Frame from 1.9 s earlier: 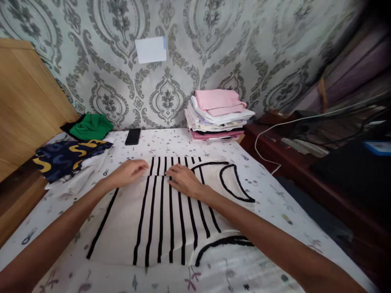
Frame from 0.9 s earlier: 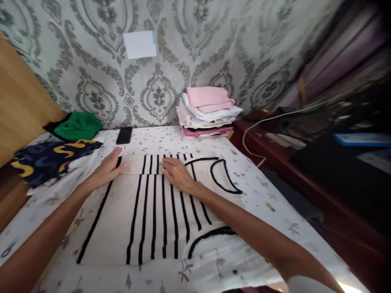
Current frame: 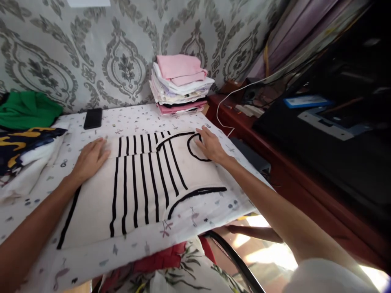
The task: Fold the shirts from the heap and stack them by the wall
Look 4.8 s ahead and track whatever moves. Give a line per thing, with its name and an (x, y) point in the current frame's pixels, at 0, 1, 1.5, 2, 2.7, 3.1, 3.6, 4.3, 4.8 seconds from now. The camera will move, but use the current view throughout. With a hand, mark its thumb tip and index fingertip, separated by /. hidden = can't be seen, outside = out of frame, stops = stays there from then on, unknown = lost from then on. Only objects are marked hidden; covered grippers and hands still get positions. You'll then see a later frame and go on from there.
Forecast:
white tank top with black stripes: (139, 181) (141, 162) (139, 162) (142, 162) (143, 161) (144, 160) (141, 160) (143, 158) (149, 157)
left hand: (110, 150)/(107, 142) (103, 159)/(104, 162) (89, 177)/(89, 173) (91, 168)/(88, 165) (89, 162)/(89, 167) (79, 161)/(79, 155) (112, 170)/(108, 155) (114, 169)/(109, 154) (99, 162)/(103, 153)
right hand: (195, 139)/(195, 129) (207, 150)/(209, 152) (210, 162)/(209, 155) (212, 163)/(208, 158) (161, 154)/(164, 157) (156, 151)/(154, 146) (148, 163)/(145, 149) (194, 155)/(192, 146) (133, 157)/(128, 153)

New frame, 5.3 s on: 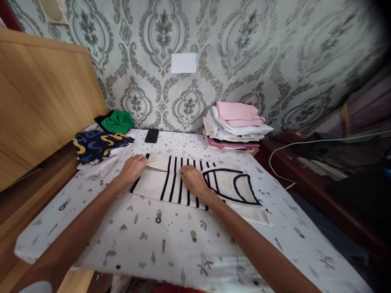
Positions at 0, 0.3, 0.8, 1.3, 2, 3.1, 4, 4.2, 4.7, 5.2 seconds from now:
white tank top with black stripes: (192, 182) (193, 180) (192, 182) (193, 181) (193, 182) (211, 188) (212, 183) (213, 186) (212, 190) (211, 186)
left hand: (145, 165)/(147, 169) (151, 161)/(154, 160) (158, 166)/(155, 156) (152, 158)/(150, 153) (151, 158)/(148, 156) (203, 161)/(200, 161) (203, 190)/(201, 178) (208, 214)/(207, 188) (195, 188)/(197, 189) (196, 179)/(195, 182)
right hand: (184, 173)/(180, 176) (170, 169)/(168, 166) (175, 169)/(180, 161) (168, 173)/(167, 165) (138, 186)/(135, 184) (201, 200)/(201, 185) (177, 167)/(175, 163) (178, 166)/(175, 158) (203, 160)/(196, 156) (213, 190)/(206, 188)

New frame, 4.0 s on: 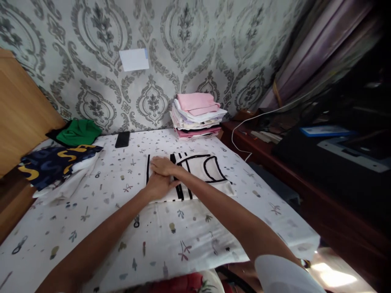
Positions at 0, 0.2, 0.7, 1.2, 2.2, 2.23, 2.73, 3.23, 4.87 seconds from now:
white tank top with black stripes: (185, 173) (185, 174) (184, 179) (183, 176) (186, 175) (186, 175) (186, 176) (184, 176) (161, 179)
left hand: (177, 181)/(174, 170) (183, 203)/(180, 179) (166, 181)/(169, 182) (168, 173)/(168, 176) (166, 172)/(163, 171) (166, 172)/(163, 171) (168, 171)/(161, 171) (175, 181)/(174, 172) unknown
right hand: (150, 166)/(148, 162) (152, 165)/(148, 158) (172, 153)/(166, 151) (184, 179)/(178, 178) (170, 180)/(171, 178) (170, 180)/(171, 179) (173, 174)/(168, 169) (180, 164)/(174, 161) (147, 164)/(144, 160)

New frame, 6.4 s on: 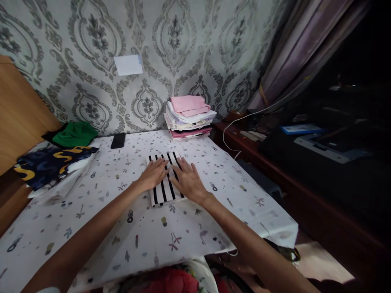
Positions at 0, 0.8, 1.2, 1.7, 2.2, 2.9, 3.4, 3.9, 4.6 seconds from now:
white tank top with black stripes: (167, 179) (167, 178) (169, 176) (172, 179) (148, 181) (186, 104) (193, 101) (191, 102) (188, 105)
navy shirt with yellow lettering: (52, 163) (52, 163) (52, 163) (52, 163) (52, 163) (52, 163) (52, 163) (52, 163) (70, 162)
left hand: (169, 171)/(169, 163) (173, 156)/(174, 150) (172, 196)/(170, 177) (164, 186)/(163, 184) (129, 178)/(129, 177) (171, 105)/(167, 97) (173, 124)/(169, 119) (109, 157)/(115, 153) (111, 163)/(116, 166)
right hand: (173, 178)/(172, 166) (167, 184)/(167, 172) (179, 172)/(174, 168) (169, 161)/(165, 153) (166, 170)/(168, 167) (203, 102)/(203, 100) (178, 105)/(182, 100) unknown

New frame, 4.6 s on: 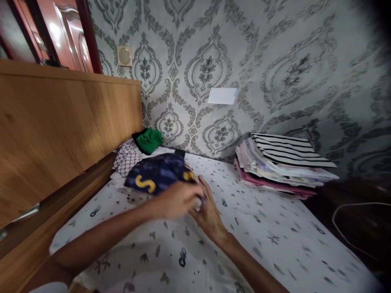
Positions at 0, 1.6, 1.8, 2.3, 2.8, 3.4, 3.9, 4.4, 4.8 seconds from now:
navy shirt with yellow lettering: (160, 175) (221, 173) (226, 224) (210, 253) (199, 236) (203, 218) (209, 218) (218, 236) (210, 226)
left hand: (191, 193)/(194, 197) (171, 197)/(172, 190) (164, 219)/(171, 216) (177, 229)/(176, 220) (170, 182)/(168, 182) (169, 178)/(167, 173) (152, 230)/(162, 226) (202, 257)/(195, 256) (251, 261)/(254, 262)
right hand: (190, 203)/(193, 180) (283, 140)/(254, 145) (269, 205)/(259, 205) (254, 217)/(251, 213) (234, 189)/(232, 188) (250, 207)/(247, 203) outside outside (294, 277)/outside

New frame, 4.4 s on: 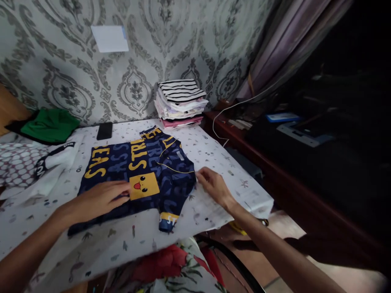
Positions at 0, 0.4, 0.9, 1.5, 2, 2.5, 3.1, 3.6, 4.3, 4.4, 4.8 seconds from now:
navy shirt with yellow lettering: (137, 175) (135, 173) (133, 174) (136, 175) (140, 180) (145, 182) (140, 180) (142, 185) (145, 185) (146, 184) (149, 183)
left hand: (129, 197)/(128, 200) (168, 176)/(172, 175) (173, 183)/(175, 172) (169, 179)/(171, 165) (107, 158)/(106, 151) (103, 149)/(105, 145) (91, 157)/(91, 161) (90, 170)/(92, 173) (165, 161)/(166, 152) (171, 165)/(171, 154) (161, 160)/(161, 150)
right hand: (192, 176)/(193, 180) (189, 168)/(194, 173) (183, 198)/(186, 198) (172, 178)/(167, 172) (164, 153)/(166, 149) (153, 134)/(155, 129) (167, 138)/(168, 139) (177, 164)/(175, 163) (177, 141)/(181, 143) (178, 141)/(181, 142) (173, 141)/(172, 138)

